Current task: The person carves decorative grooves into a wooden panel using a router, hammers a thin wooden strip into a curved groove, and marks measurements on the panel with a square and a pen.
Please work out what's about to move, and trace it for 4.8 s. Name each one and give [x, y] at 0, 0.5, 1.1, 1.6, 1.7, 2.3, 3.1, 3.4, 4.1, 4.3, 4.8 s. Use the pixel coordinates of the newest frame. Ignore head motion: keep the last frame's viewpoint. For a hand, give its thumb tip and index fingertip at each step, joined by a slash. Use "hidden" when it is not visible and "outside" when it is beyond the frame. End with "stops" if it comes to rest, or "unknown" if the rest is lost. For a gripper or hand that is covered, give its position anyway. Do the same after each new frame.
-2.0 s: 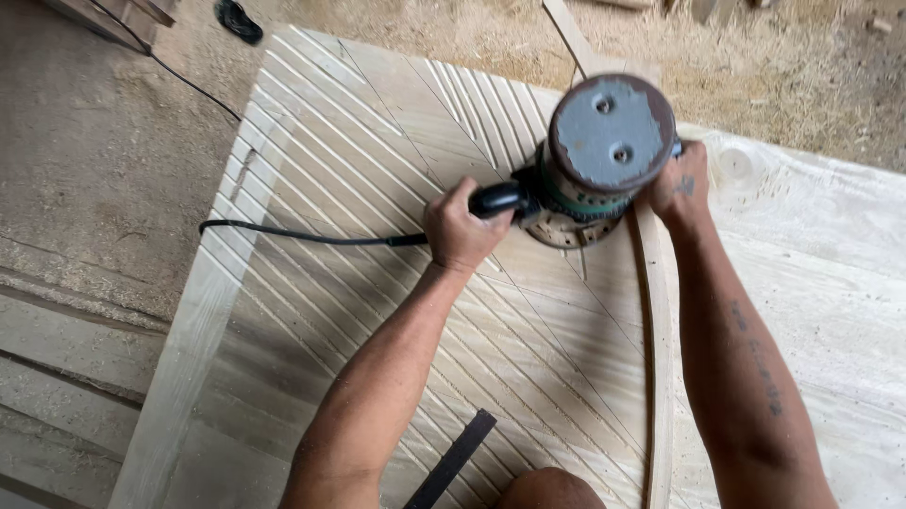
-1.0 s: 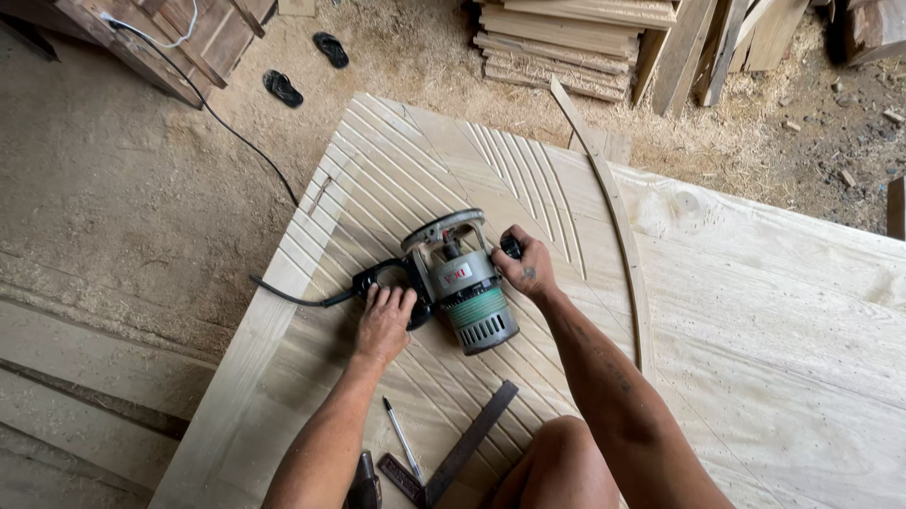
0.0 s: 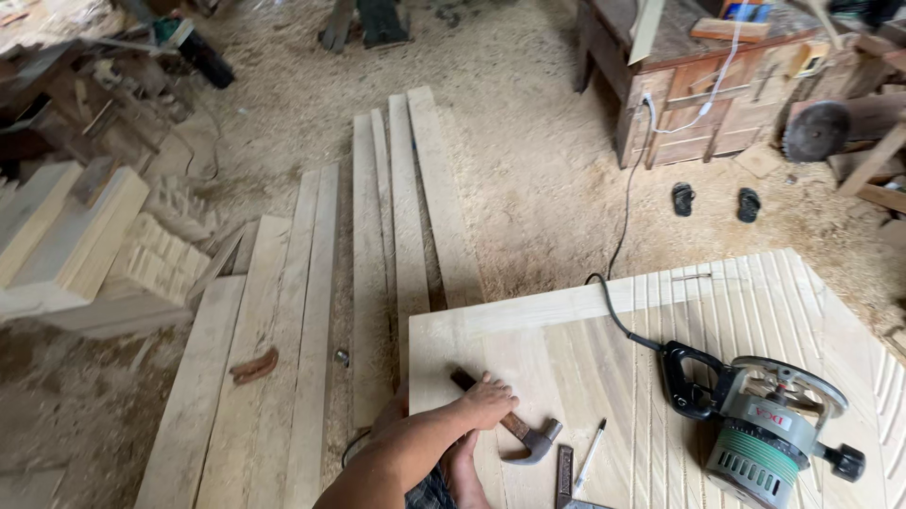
claw hammer with wooden handle: [510, 420] [471, 414] outside outside outside outside outside outside outside outside outside
left hand: [493, 415]/[507, 406] [452, 439]/[462, 423] outside outside outside outside outside outside outside outside outside
right hand: [682, 440]/[708, 429] outside outside outside outside outside outside outside outside outside outside

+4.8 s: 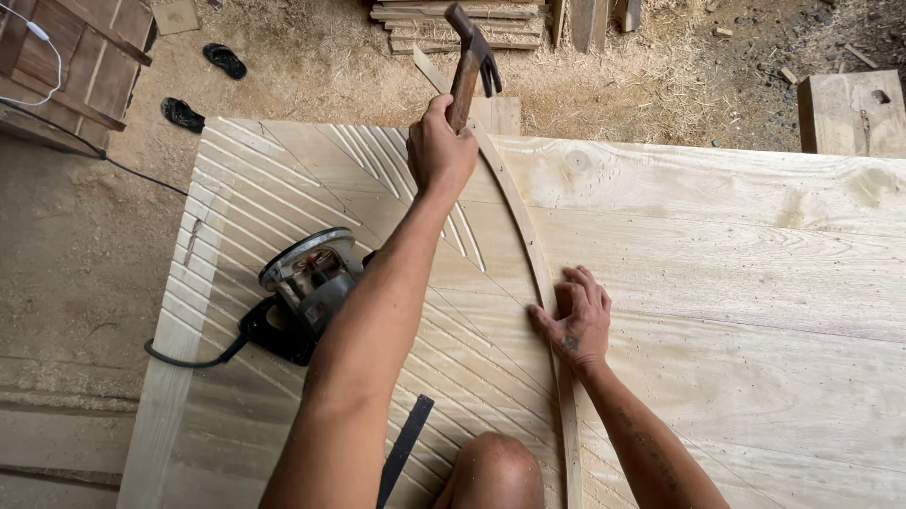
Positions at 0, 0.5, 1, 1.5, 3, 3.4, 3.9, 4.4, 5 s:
thin curved wooden strip: [553, 320] [571, 308] [570, 306] [571, 312] [564, 367] [580, 404] [552, 445] [545, 437] [555, 429]
claw hammer with wooden handle: [463, 88] [430, 360] [476, 166] [527, 117] outside outside outside outside outside
left hand: [469, 122]/[453, 95] [440, 426]/[434, 411] [476, 219]/[454, 167] [515, 167]/[512, 120] outside outside outside outside outside
right hand: [538, 307]/[559, 290] [568, 294]/[561, 299] [572, 293]/[558, 310] [573, 293]/[557, 311] [572, 422]/[568, 383] [570, 473]/[553, 469] outside outside outside

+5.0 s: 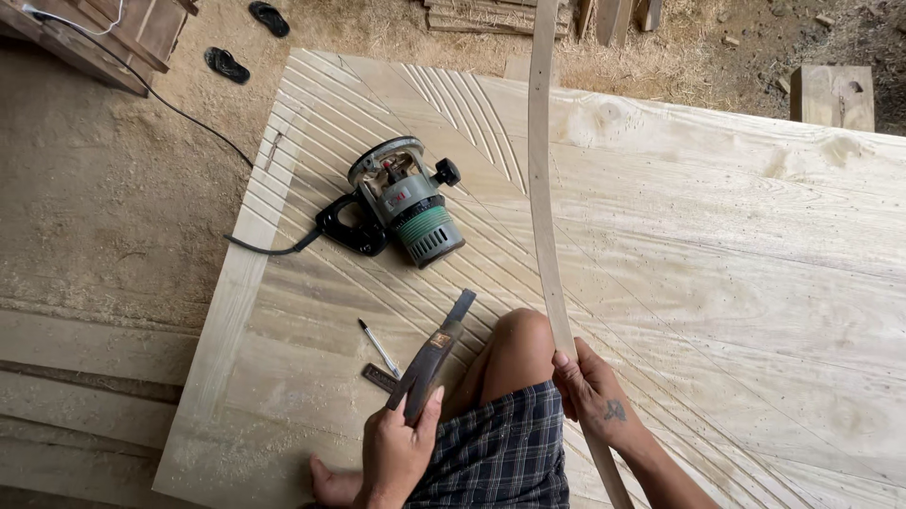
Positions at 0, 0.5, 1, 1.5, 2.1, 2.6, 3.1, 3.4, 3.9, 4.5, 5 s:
green and grey electric router: [406, 201] [406, 201] [406, 201] [406, 201] [406, 201] [406, 201] [406, 201] [406, 201] [406, 201] [428, 194] [355, 196]
thin curved wooden strip: [563, 346] [585, 300] [635, 291] [718, 308] [727, 268] stops
claw hammer with wooden handle: [418, 393] [268, 449] [279, 456] [296, 429] [276, 422] stops
metal try square with dark handle: [456, 314] [456, 314] [456, 314] [456, 314] [456, 314] [433, 350] [424, 100] [432, 130] [420, 129] [428, 127] [428, 131]
white pen with black tip: [378, 348] [378, 348] [378, 348] [378, 348] [468, 336] [579, 271] [579, 242] [582, 238] [593, 205] [480, 189] [459, 197]
left hand: [434, 393]/[423, 397] [287, 453]/[272, 456] [297, 449]/[280, 454] [313, 418]/[298, 417] [456, 369]/[452, 367] [434, 369]/[419, 360] [447, 96]/[452, 84] [442, 111]/[446, 112] [443, 103]/[427, 127] [441, 104]/[437, 113] [449, 97]/[433, 123]
right hand: [560, 351]/[554, 367] [579, 313]/[590, 297] [629, 286]/[630, 286] [674, 338]/[688, 328] [468, 361]/[451, 331] [574, 244]/[584, 226] [575, 213]/[582, 203] [573, 209]/[578, 203] [579, 174]/[579, 173] [475, 161]/[459, 158] [442, 152]/[431, 155]

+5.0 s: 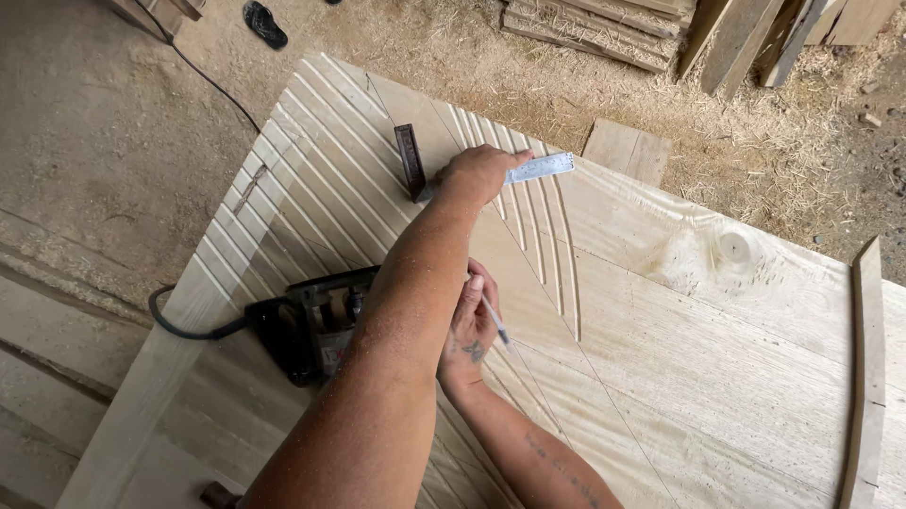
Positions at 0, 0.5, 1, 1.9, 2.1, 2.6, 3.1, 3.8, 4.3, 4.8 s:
green and grey electric router: [328, 336] [313, 360] stops
metal try square with dark handle: [488, 177] [472, 175] [466, 177] [468, 177] [465, 177] [464, 179] [461, 182] [457, 185] [454, 185] [498, 314]
white pen with black tip: [495, 320] [621, 322] [617, 321] [612, 314] [613, 314] [615, 313] [592, 214] [629, 205] [674, 402] [657, 391]
left hand: [528, 151]/[496, 173] [494, 183]/[503, 160] [493, 173]/[494, 159] [499, 175]/[507, 155] [500, 175]/[505, 156] [500, 175]/[501, 158] [497, 179]/[500, 163] [495, 181]/[498, 164] [492, 182]/[492, 162] [541, 321]/[544, 302]
right hand: [483, 278]/[470, 262] [616, 293]/[609, 273] [612, 287]/[606, 269] [606, 284]/[609, 264] [605, 284]/[607, 264] [608, 284]/[611, 265] [579, 198]/[578, 181] [608, 196]/[605, 181] [684, 377]/[687, 355] [667, 373]/[671, 350]

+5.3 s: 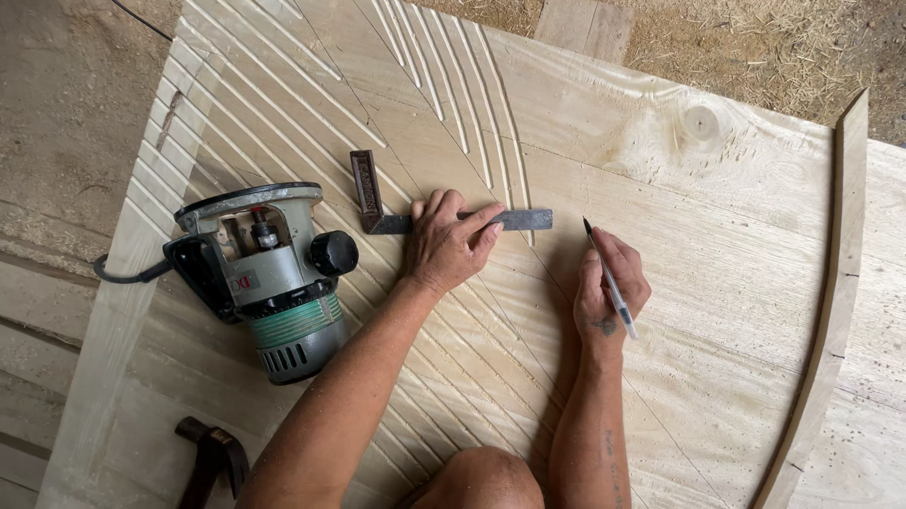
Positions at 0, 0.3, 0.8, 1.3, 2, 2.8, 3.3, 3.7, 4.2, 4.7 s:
thin curved wooden strip: [827, 361] [827, 361] [827, 361] [827, 361] [827, 361] [827, 361] [827, 361] [827, 361] [827, 361] [762, 476]
metal try square with dark handle: [453, 222] [449, 225] [451, 225] [450, 226] [453, 230] [457, 233] [488, 385] [432, 405] [438, 422] [438, 422]
white pen with black tip: [610, 279] [604, 278] [598, 277] [590, 277] [577, 275] [672, 288] [681, 302] [549, 487] [341, 505] [363, 499]
left hand: [499, 228]/[499, 210] [503, 227]/[496, 212] [505, 230]/[497, 214] [503, 230]/[496, 212] [503, 232]/[494, 211] [508, 258]/[500, 238] [523, 421]/[511, 407] outside/[411, 494] [334, 508]/[336, 499] [351, 504]/[351, 485]
right hand: [597, 251]/[596, 231] [590, 252]/[590, 232] [582, 253]/[582, 235] [571, 253]/[572, 235] [556, 252]/[559, 230] [669, 264]/[677, 244] [671, 274]/[669, 266] [526, 471]/[526, 458] [559, 505]/[575, 491] outside

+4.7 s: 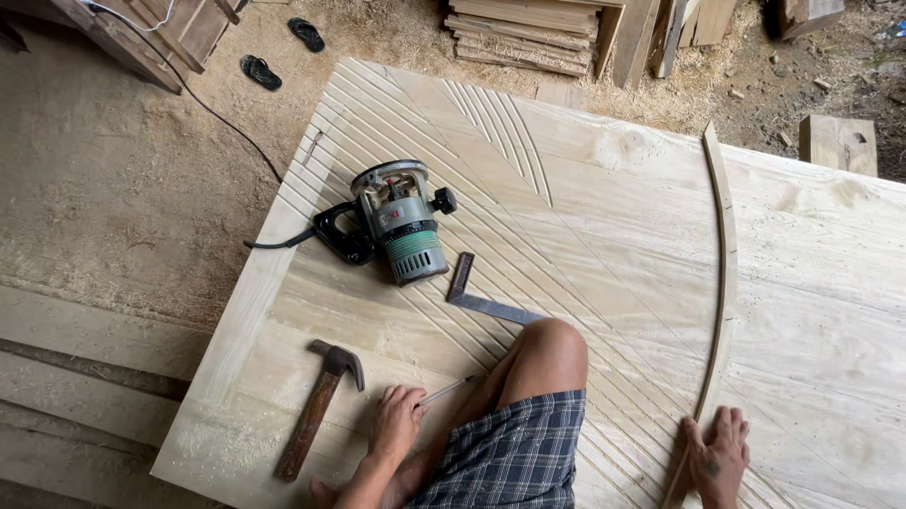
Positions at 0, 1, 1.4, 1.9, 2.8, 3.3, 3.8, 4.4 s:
green and grey electric router: [401, 221] [401, 221] [401, 221] [401, 221] [401, 221] [401, 221] [401, 221] [379, 228]
thin curved wooden strip: [716, 365] [592, 280] [593, 276] [597, 277] [605, 273] [607, 268] [604, 249] [592, 184]
left hand: [427, 408]/[425, 393] [363, 428]/[359, 419] [366, 430]/[361, 420] [362, 421]/[358, 413] [350, 408]/[345, 402] [355, 379]/[350, 372] [342, 302]/[341, 274] [320, 259]/[338, 238]
right hand: [684, 411]/[731, 397] [588, 298]/[605, 276] [589, 282]/[604, 261] [593, 284]/[608, 263] [598, 289]/[615, 267] [597, 288]/[614, 267] [594, 284]/[611, 264] [580, 271]/[616, 249]

